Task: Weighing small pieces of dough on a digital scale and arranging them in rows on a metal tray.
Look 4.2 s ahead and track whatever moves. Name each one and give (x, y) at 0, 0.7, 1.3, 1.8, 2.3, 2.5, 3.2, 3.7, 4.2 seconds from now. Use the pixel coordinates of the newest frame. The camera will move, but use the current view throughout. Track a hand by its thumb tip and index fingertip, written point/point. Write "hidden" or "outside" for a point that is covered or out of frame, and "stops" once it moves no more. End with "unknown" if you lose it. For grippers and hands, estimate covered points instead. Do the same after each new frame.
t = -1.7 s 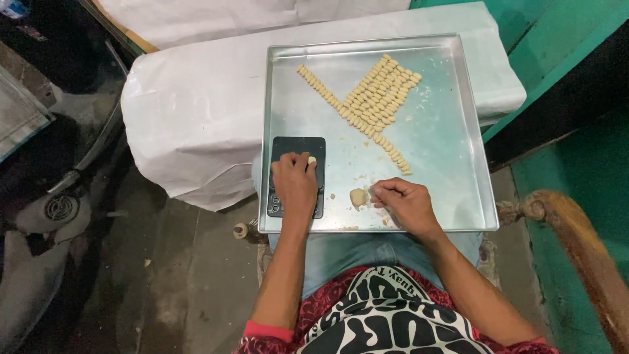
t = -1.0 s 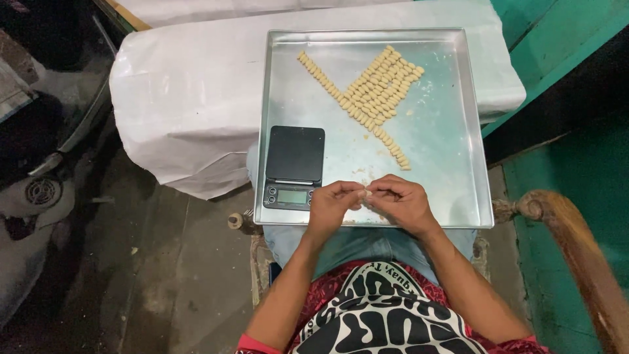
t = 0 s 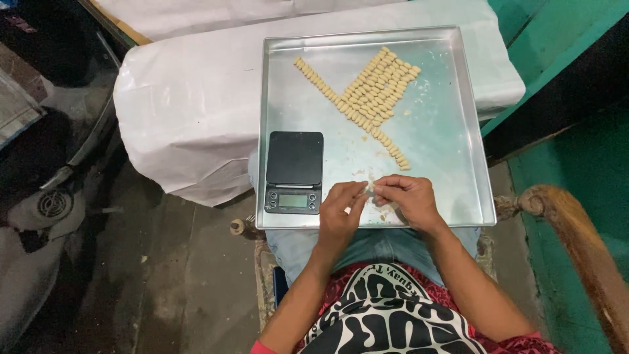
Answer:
small dough piece: (370, 188) (366, 194) (361, 194) (365, 200) (395, 175) (402, 167) (419, 165) (422, 169) (425, 165)
left hand: (367, 196)/(367, 183) (365, 196)/(367, 188) (362, 195)/(363, 191) (364, 197)/(368, 203) (357, 192)/(363, 203) (353, 191)/(361, 200) (352, 190)/(352, 194) stops
right hand: (377, 188)/(377, 184) (370, 197)/(369, 189) (367, 201)/(361, 191) (364, 205)/(359, 191) (390, 178)/(389, 167) (406, 169)/(401, 167) (428, 163)/(419, 159) (425, 168)/(423, 163) (424, 168)/(425, 157)

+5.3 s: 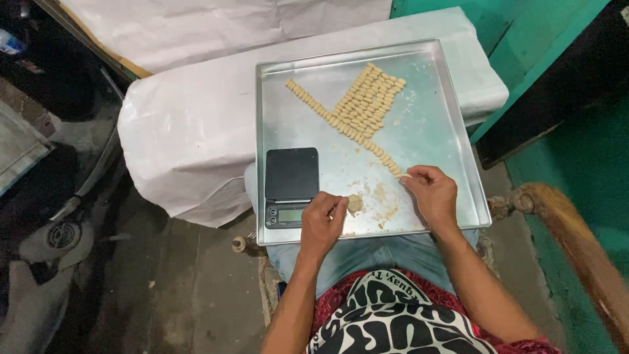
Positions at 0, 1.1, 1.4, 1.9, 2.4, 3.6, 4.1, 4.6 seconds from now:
small dough piece: hidden hidden hidden hidden (373, 196) (319, 194) (329, 193) (297, 179)
left hand: (345, 200)/(345, 204) (359, 213)/(350, 196) (359, 213)/(353, 196) (361, 215)/(356, 195) (364, 218)/(354, 204) (318, 196)/(320, 183) (326, 201)/(329, 199) (294, 185)/(295, 178)
right hand: (403, 181)/(411, 171) (404, 184)/(405, 181) (404, 181)/(406, 178) (361, 210)/(358, 195) (370, 199)/(373, 195) (372, 192)/(369, 191) stops

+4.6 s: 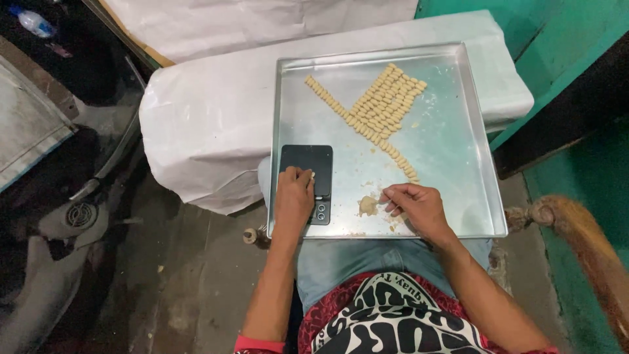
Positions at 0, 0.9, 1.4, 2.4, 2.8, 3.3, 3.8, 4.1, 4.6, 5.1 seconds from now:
small dough piece: (312, 175) (373, 206) (368, 204) (367, 199) (368, 206) (372, 205) (365, 201) (397, 182) stops
left hand: (308, 181)/(310, 175) (372, 212)/(369, 204) (366, 208)/(365, 202) (365, 202)/(364, 196) (363, 205)/(364, 200) (366, 208)/(367, 198) (357, 201)/(357, 182) (353, 197)/(357, 184) stops
right hand: (388, 191)/(386, 191) (377, 206)/(376, 202) (371, 211)/(369, 201) (367, 207)/(362, 202) (373, 209)/(371, 201) (365, 211)/(371, 199) (378, 200)/(370, 195) (405, 182)/(392, 177) (401, 184)/(395, 177) (402, 188)/(400, 177)

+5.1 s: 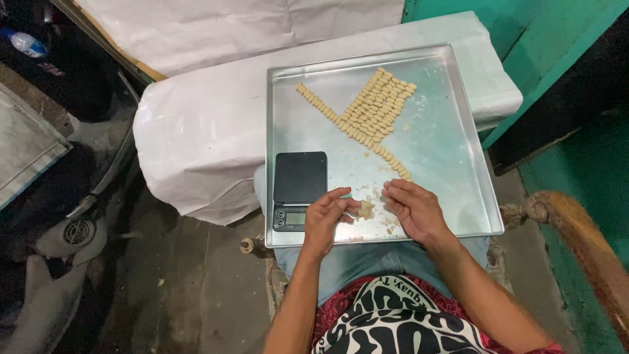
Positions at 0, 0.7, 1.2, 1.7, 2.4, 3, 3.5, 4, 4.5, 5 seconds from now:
small dough piece: (387, 186) (392, 185) (393, 186) (397, 177) (411, 180) (417, 189) (412, 191) stops
left hand: (345, 201)/(349, 188) (345, 201)/(349, 188) (345, 201)/(350, 189) (345, 202)/(350, 189) (345, 201)/(349, 189) (344, 201)/(349, 188) (345, 201)/(349, 188) (367, 215)/(364, 197) (366, 217)/(363, 202) (366, 217)/(364, 209)
right hand: (396, 190)/(393, 179) (393, 189)/(384, 176) (397, 188)/(388, 179) (404, 183)/(396, 173) (410, 185)/(410, 172) (412, 193)/(415, 184) (413, 192)/(414, 189) (410, 192)/(410, 188) (364, 210)/(364, 200) (371, 212)/(369, 209)

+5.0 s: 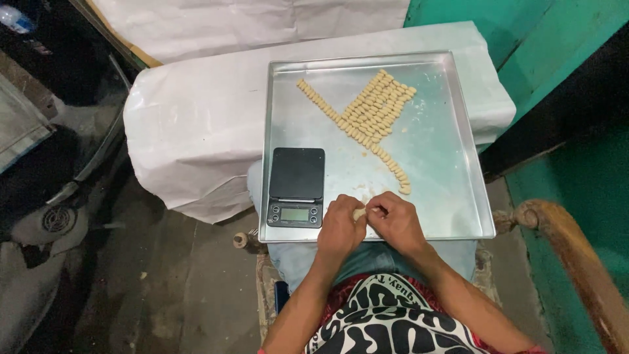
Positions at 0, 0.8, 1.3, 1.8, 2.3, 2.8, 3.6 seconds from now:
small dough piece: hidden (321, 185) (304, 175) (354, 210) (356, 208) (362, 213) (361, 210)
left hand: (363, 217)/(362, 208) (320, 188)/(323, 180) (304, 176)/(301, 169) (352, 213)/(351, 206) (357, 210)/(357, 205) (361, 218)/(357, 206) (361, 210)/(360, 209)
right hand: (368, 212)/(367, 209) (374, 205)/(367, 199) (374, 204)/(371, 197) (358, 213)/(355, 207) (360, 207)/(359, 200) (363, 209)/(361, 212) (365, 214)/(362, 203)

